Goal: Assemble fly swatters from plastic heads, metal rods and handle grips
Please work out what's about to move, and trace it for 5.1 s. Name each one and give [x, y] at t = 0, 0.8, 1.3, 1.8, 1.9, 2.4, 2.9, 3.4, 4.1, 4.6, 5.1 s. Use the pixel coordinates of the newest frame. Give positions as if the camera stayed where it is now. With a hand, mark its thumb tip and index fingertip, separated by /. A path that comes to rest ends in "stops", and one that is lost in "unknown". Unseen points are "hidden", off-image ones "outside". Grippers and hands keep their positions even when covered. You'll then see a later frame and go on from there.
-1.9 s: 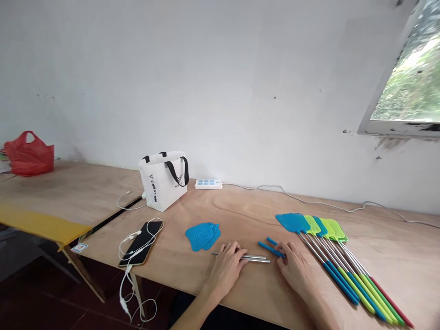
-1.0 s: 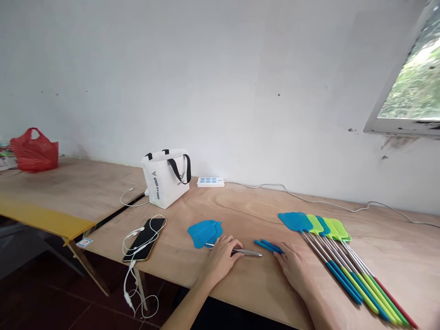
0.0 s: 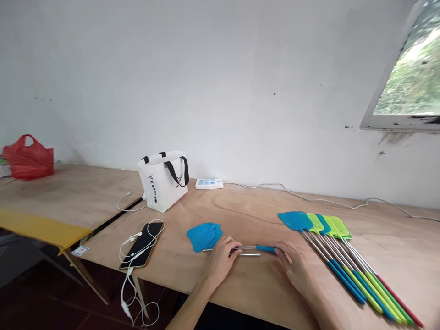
telescopic metal rod: [243, 247] [235, 254] [234, 249] [209, 255] [209, 255] [209, 255] [209, 255] [209, 255] [241, 245] [239, 247] [236, 250]
telescopic metal rod: [243, 254] [243, 254] [243, 254] [243, 254] [241, 266] [244, 253] [237, 259] [236, 259] [241, 254] [240, 250] [238, 251]
blue handle grip: [268, 248] [254, 255] [253, 247] [253, 254] [253, 254] [253, 254] [253, 254] [253, 254] [261, 251] [260, 252] [259, 256]
blue handle grip: [266, 249] [266, 249] [266, 249] [276, 246] [279, 245] [267, 252] [258, 262] [258, 260] [268, 255] [262, 253] [265, 254]
left hand: [241, 250]/[244, 250] [246, 256]/[251, 252] [244, 250]/[247, 246] [251, 263]/[249, 255] [254, 271]/[250, 265] [245, 253]/[245, 255] [249, 260]/[247, 257] [242, 258]/[243, 254] [238, 253]/[239, 248] [234, 250]/[239, 248] [235, 249]/[236, 241]
right hand: [275, 248]/[267, 248] [266, 257]/[257, 253] [273, 251]/[268, 244] [284, 250]/[280, 248] [285, 249]/[281, 246] [277, 252]/[269, 251] [264, 261]/[255, 258] [263, 260]/[259, 259] [271, 254]/[266, 253] [269, 257]/[262, 250] [269, 257]/[270, 241]

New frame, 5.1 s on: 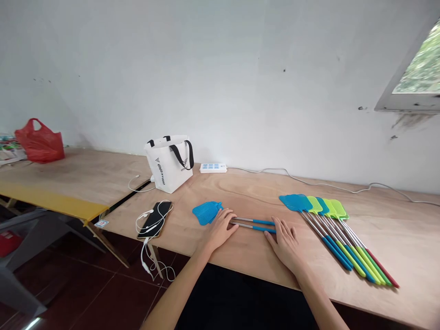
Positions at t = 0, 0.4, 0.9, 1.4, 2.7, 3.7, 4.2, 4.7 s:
blue swatter head: [205, 213] [205, 213] [212, 212] [205, 211] [225, 202] [229, 205] [233, 220] [234, 226]
telescopic metal rod: [242, 225] [242, 225] [242, 225] [236, 227] [250, 215] [258, 220] [263, 230] [263, 237]
blue handle grip: [264, 229] [264, 229] [264, 229] [256, 234] [302, 241] [322, 249] [326, 255] [320, 256]
left hand: [237, 225]/[238, 219] [237, 225]/[239, 218] [215, 208]/[214, 201] [204, 214]/[198, 195] [223, 197]/[222, 202] [227, 201]/[222, 206] [235, 214]/[229, 217] [243, 233]/[240, 229]
right hand: [267, 232]/[269, 220] [268, 232]/[268, 221] [266, 232]/[266, 220] [254, 237]/[250, 234] [272, 232]/[258, 217] [273, 231]/[263, 219] [266, 235]/[259, 229] [264, 239]/[255, 239]

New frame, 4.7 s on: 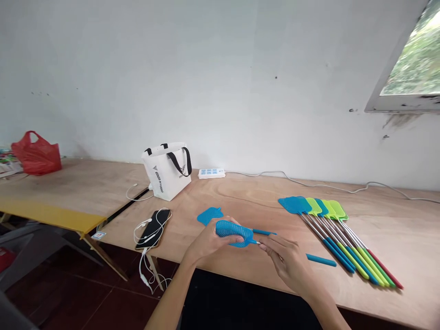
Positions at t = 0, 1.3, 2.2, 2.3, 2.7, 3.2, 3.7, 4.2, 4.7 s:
blue swatter head: [234, 233] [213, 237] stops
blue swatter head: [209, 215] [211, 219] [198, 204] [203, 204] [214, 207] [216, 209] [217, 212] [220, 213] [232, 220]
telescopic metal rod: [236, 228] [236, 228] [237, 239] [237, 239] [248, 225] [254, 217] [250, 222] [255, 223] [262, 232]
telescopic metal rod: [261, 244] [245, 237] stops
blue handle grip: [264, 232] [264, 232] [262, 241] [262, 241] [270, 235] [283, 234] [278, 235] [302, 245] [325, 254]
blue handle grip: [321, 260] [271, 242] stops
left hand: [243, 239]/[240, 235] [207, 218]/[200, 214] [197, 204]/[193, 199] [200, 201]/[199, 199] [211, 200]/[211, 200] [211, 197]/[214, 199] [213, 199]/[215, 202] [214, 203]/[215, 207] [227, 207]/[228, 210]
right hand: [265, 244]/[256, 245] [257, 239]/[253, 232] [260, 238]/[258, 238] [259, 240]/[257, 239] [265, 232]/[265, 236] [276, 231]/[267, 223] [276, 234]/[264, 226] [285, 236]/[268, 226] [271, 236]/[264, 232]

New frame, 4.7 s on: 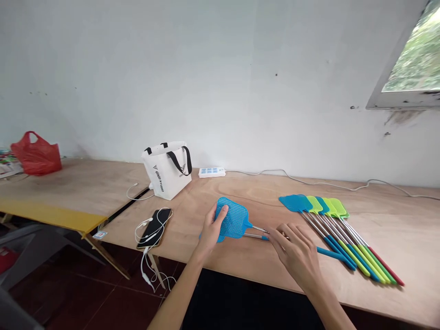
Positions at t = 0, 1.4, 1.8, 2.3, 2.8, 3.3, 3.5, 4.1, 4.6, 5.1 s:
blue swatter head: [233, 218] [219, 219] stops
telescopic metal rod: [263, 230] [247, 225] stops
blue handle grip: [327, 252] [273, 230] stops
left hand: [227, 206]/[229, 208] [212, 217]/[209, 208] [207, 214]/[207, 209] stops
right hand: [272, 234]/[265, 231] [283, 230]/[271, 228] [286, 227]/[283, 229] [292, 232]/[284, 228] stops

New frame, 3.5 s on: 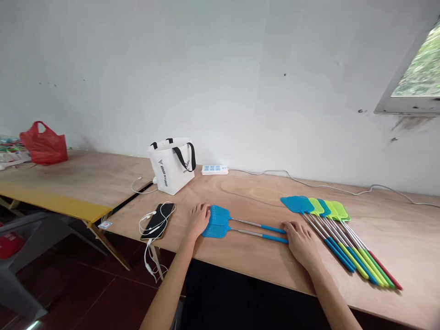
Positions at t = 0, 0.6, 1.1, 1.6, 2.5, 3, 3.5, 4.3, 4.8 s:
blue swatter head: [219, 215] [219, 215] [219, 215] [219, 215] [219, 215] [219, 215] [221, 202] [224, 190] [187, 182]
telescopic metal rod: [247, 222] [247, 222] [247, 222] [247, 222] [247, 222] [247, 223] [250, 213] [249, 227] [229, 225]
blue handle grip: [274, 228] [274, 228] [274, 228] [274, 228] [274, 228] [271, 230] [276, 222] [282, 288] [294, 264]
left hand: [208, 210]/[210, 207] [208, 210]/[210, 207] [208, 210]/[210, 207] [209, 210]/[210, 207] [208, 210]/[210, 207] [208, 211]/[211, 207] [211, 200]/[209, 197] [242, 207]/[251, 222] [206, 192]/[209, 205]
right hand: [292, 232]/[284, 227] [292, 233]/[284, 228] [292, 233]/[284, 228] [292, 232]/[284, 228] [292, 233]/[284, 227] [278, 229]/[273, 230] [283, 223]/[280, 224] [252, 239]/[250, 248] [248, 246]/[247, 257]

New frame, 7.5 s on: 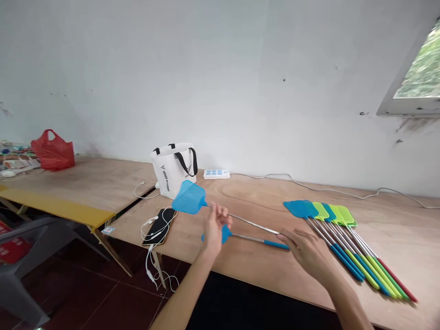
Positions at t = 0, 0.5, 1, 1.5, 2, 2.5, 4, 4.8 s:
blue swatter head: [224, 233] [224, 233] [224, 233] [224, 233] [224, 233] [218, 231] [162, 187] [123, 193]
blue swatter head: [189, 197] [146, 194] [167, 196] [217, 211] [216, 207] [221, 216] stops
telescopic metal rod: [247, 222] [251, 218] [255, 218] [255, 233] [252, 224] [248, 226] stops
telescopic metal rod: [248, 238] [248, 238] [248, 238] [248, 238] [248, 238] [255, 236] [240, 214] [236, 223]
blue handle grip: [290, 240] [343, 242] [334, 241] [278, 246] [277, 238] [269, 233] stops
blue handle grip: [276, 245] [276, 245] [276, 245] [276, 245] [276, 245] [274, 241] [299, 236] [326, 248]
left hand: [211, 198]/[214, 213] [171, 189]/[179, 200] [191, 195]/[203, 204] [254, 223]/[267, 229] [244, 213]/[255, 222] [260, 241]/[262, 258] [191, 195]/[197, 201] [165, 194]/[181, 198]
right hand: [285, 234]/[285, 241] [326, 237]/[324, 237] [315, 236]/[314, 235] [264, 236]/[261, 246] [267, 234]/[264, 232] [265, 238]/[261, 236] [288, 234]/[286, 237] [314, 246]/[311, 245]

